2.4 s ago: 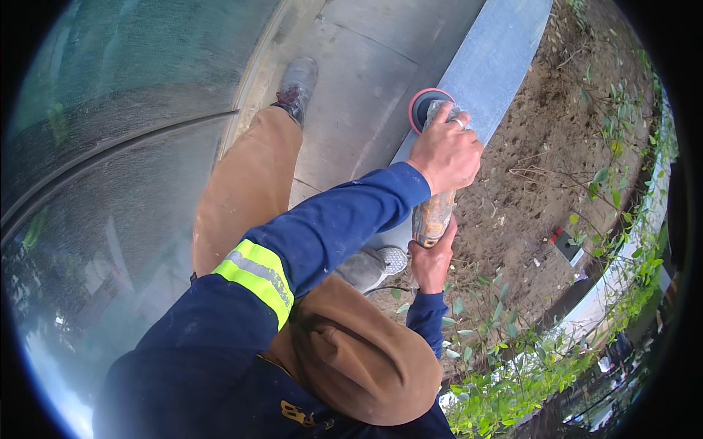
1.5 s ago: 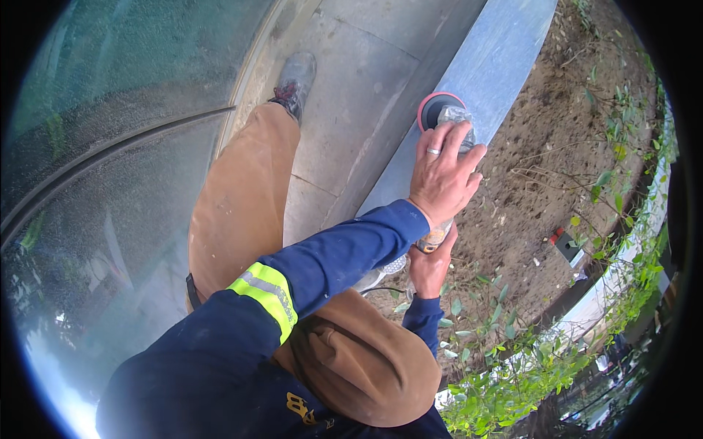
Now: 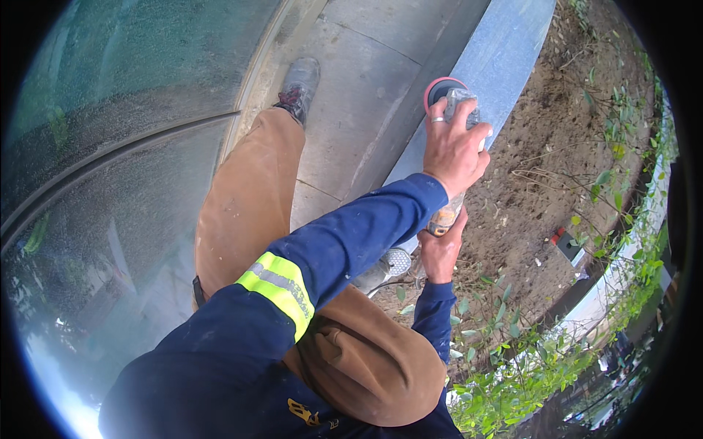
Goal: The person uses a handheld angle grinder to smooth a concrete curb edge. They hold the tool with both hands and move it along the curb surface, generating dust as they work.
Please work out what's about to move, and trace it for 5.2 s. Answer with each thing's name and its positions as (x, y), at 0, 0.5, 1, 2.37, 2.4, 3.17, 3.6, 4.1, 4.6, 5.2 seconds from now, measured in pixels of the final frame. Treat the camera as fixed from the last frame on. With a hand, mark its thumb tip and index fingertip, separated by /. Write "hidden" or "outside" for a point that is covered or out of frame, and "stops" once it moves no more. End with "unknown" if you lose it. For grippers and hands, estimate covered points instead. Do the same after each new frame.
worn angle grinder with pink-rimmed disc: (450, 157) (442, 173) (457, 155) (445, 164) (442, 163) (418, 192) (438, 168) (440, 160) (436, 161) (432, 161)
left hand: (481, 149)/(486, 133) (470, 162)/(473, 149) (490, 143)/(491, 128) (473, 156)/(476, 143) (469, 155)/(472, 142) (445, 184)/(449, 172) (468, 156)/(472, 143) (470, 150)/(476, 137) (465, 146)/(469, 134) (461, 148)/(465, 135)
right hand: (424, 229)/(460, 200) (418, 244)/(451, 213) (431, 226)/(465, 198) (421, 236)/(456, 205) (419, 235)/(454, 205) (398, 261)/(431, 231) (416, 238)/(450, 208) (417, 231)/(452, 203) (412, 231)/(447, 201) (410, 232)/(444, 203)

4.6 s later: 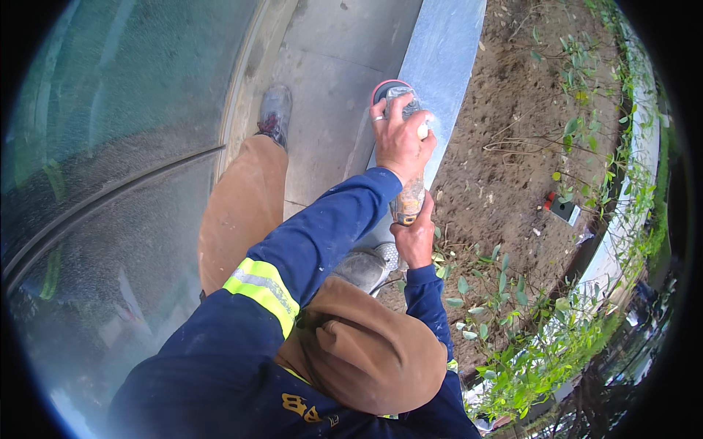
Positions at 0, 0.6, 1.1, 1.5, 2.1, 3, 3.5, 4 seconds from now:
worn angle grinder with pink-rimmed disc: (404, 154) (401, 154) (408, 164) (407, 170) (417, 165) (416, 148) (430, 149) (435, 157)
left hand: (427, 133)/(428, 121) (423, 136)/(424, 122) (432, 149)/(433, 136) (431, 154)/(432, 141) (443, 151)/(443, 137) (441, 132)/(442, 117) (456, 136)/(456, 121) (461, 144)/(461, 131)
right hand: (398, 223)/(425, 189) (397, 225)/(423, 191) (396, 234)/(425, 202) (393, 238)/(424, 207) (401, 233)/(432, 202) (401, 220)/(431, 187) (412, 218)/(442, 188) (413, 224)/(444, 194)

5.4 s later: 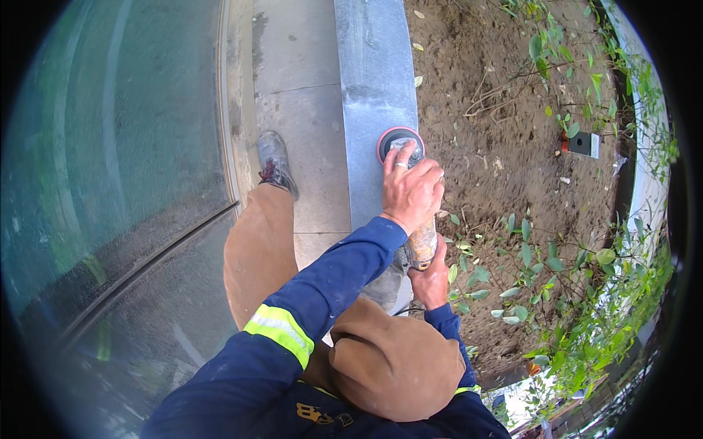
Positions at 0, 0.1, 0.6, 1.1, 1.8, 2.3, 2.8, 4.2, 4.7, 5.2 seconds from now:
worn angle grinder with pink-rimmed disc: (415, 200) (414, 194) (418, 184) (409, 167) (404, 173) (390, 152) (400, 154) (416, 190) (414, 168) (402, 166)
left hand: (436, 182)/(439, 174) (434, 175)/(437, 167) (439, 161)/(443, 155) (425, 143)/(430, 137) (419, 141)/(425, 135) (401, 111)/(404, 107) (416, 121)/(420, 117) (437, 164)/(440, 160) (433, 145)/(437, 140) (415, 147)/(419, 141)
right hand: (411, 269)/(437, 233) (411, 261)/(436, 226) (412, 253)/(440, 216) (404, 238)/(427, 204) (406, 238)/(426, 202) (389, 219)/(413, 183) (398, 224)/(421, 188) (412, 252)/(436, 219) (407, 231)/(432, 202) (400, 231)/(422, 196)

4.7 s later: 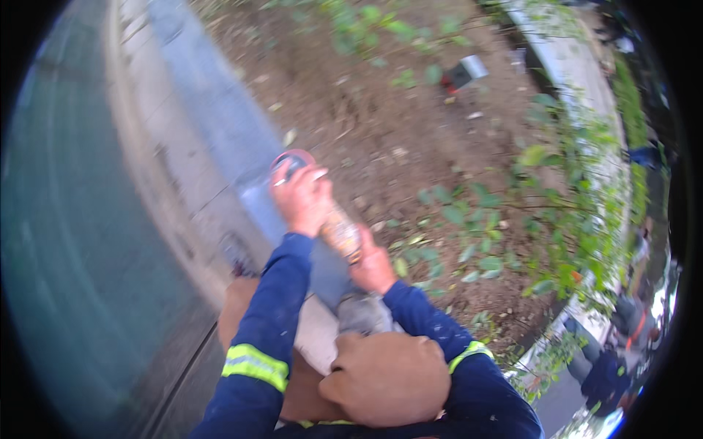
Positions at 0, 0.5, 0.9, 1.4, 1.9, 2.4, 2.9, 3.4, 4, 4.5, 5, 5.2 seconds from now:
worn angle grinder with pink-rimmed disc: (321, 209) (311, 214) (301, 207) (306, 214) (302, 211) (304, 207) (312, 207) (319, 211) (305, 217) (309, 218) (305, 205) (307, 218)
left hand: (321, 182)/(322, 175) (307, 194)/(307, 187) (296, 189)/(296, 177) (299, 194)/(298, 188) (294, 188)/(294, 182) (292, 184)/(295, 175) (303, 184)/(306, 176) (312, 189)/(315, 181) (296, 194)/(298, 188) (299, 197)/(302, 190) (296, 183)/(299, 174) (297, 197)/(299, 190)
right hand: (354, 260)/(356, 224) (349, 262)/(348, 224) (344, 253)/(340, 214) (350, 258)/(345, 220) (346, 259)/(340, 221) (346, 257)/(340, 217) (354, 258)/(349, 219) (361, 264)/(357, 224) (351, 265)/(343, 227) (354, 268)/(348, 228) (350, 255)/(344, 216) (351, 268)/(344, 228)

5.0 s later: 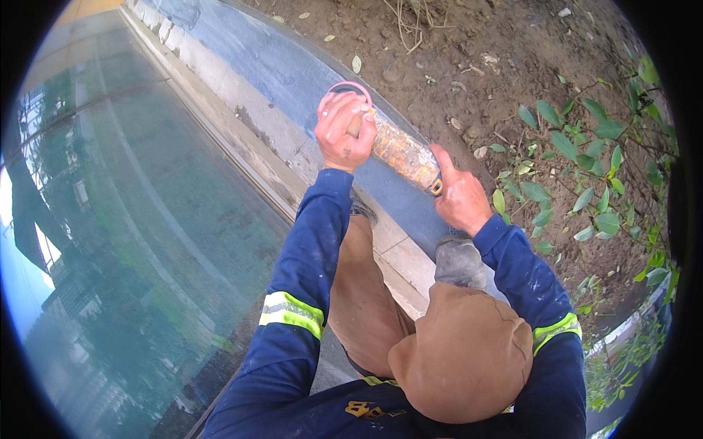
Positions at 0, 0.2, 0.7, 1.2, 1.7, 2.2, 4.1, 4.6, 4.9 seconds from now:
worn angle grinder with pink-rimmed disc: (384, 139) (388, 154) (382, 150) (392, 135) (396, 140) (391, 150) (393, 140) (393, 144) (395, 147)
left hand: (366, 116)/(367, 106) (371, 132)/(372, 124) (364, 127)/(364, 119) (375, 109)/(373, 98) (383, 115)/(381, 106) (376, 127)/(376, 119) (378, 118)/(378, 110) (379, 120)/(379, 112) (381, 123)/(379, 115)
right hand: (446, 193)/(435, 146) (447, 209)/(435, 161) (442, 201)/(430, 155) (451, 190)/(440, 144) (455, 196)/(445, 150) (451, 207)/(439, 160) (452, 195)/(442, 149) (455, 196)/(444, 151) (456, 201)/(446, 153)

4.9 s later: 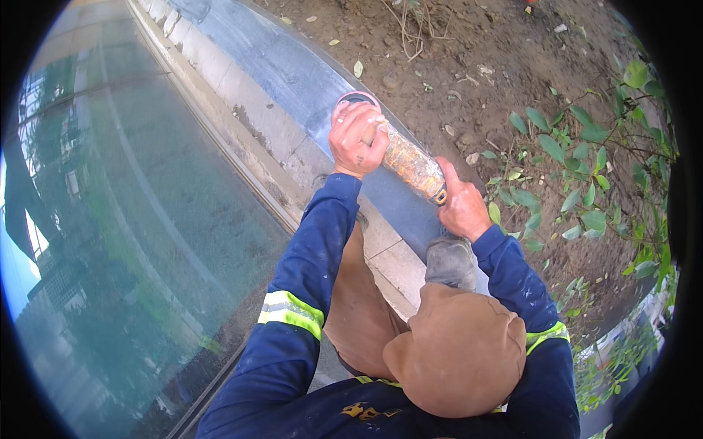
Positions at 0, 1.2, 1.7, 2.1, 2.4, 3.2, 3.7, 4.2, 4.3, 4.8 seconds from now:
worn angle grinder with pink-rimmed disc: (392, 149) (376, 152) (424, 167) (399, 161) (419, 166) (395, 155) (391, 156) (395, 162) (394, 154) (392, 155)
left hand: (381, 126)/(379, 118) (366, 128)/(363, 123) (425, 146)/(421, 141) (394, 142)/(391, 137) (418, 146)/(413, 142) (392, 131)/(388, 125) (384, 128)/(383, 123) (391, 135)/(389, 131) (391, 128)/(388, 124) (386, 127)/(384, 124)
right hand: (448, 204)/(440, 158) (434, 197)/(421, 156) (468, 225)/(469, 181) (452, 218)/(450, 174) (463, 225)/(466, 182) (445, 210)/(440, 164) (438, 213)/(436, 169) (445, 218)/(442, 175) (444, 212)/(442, 169) (442, 212)/(440, 169)

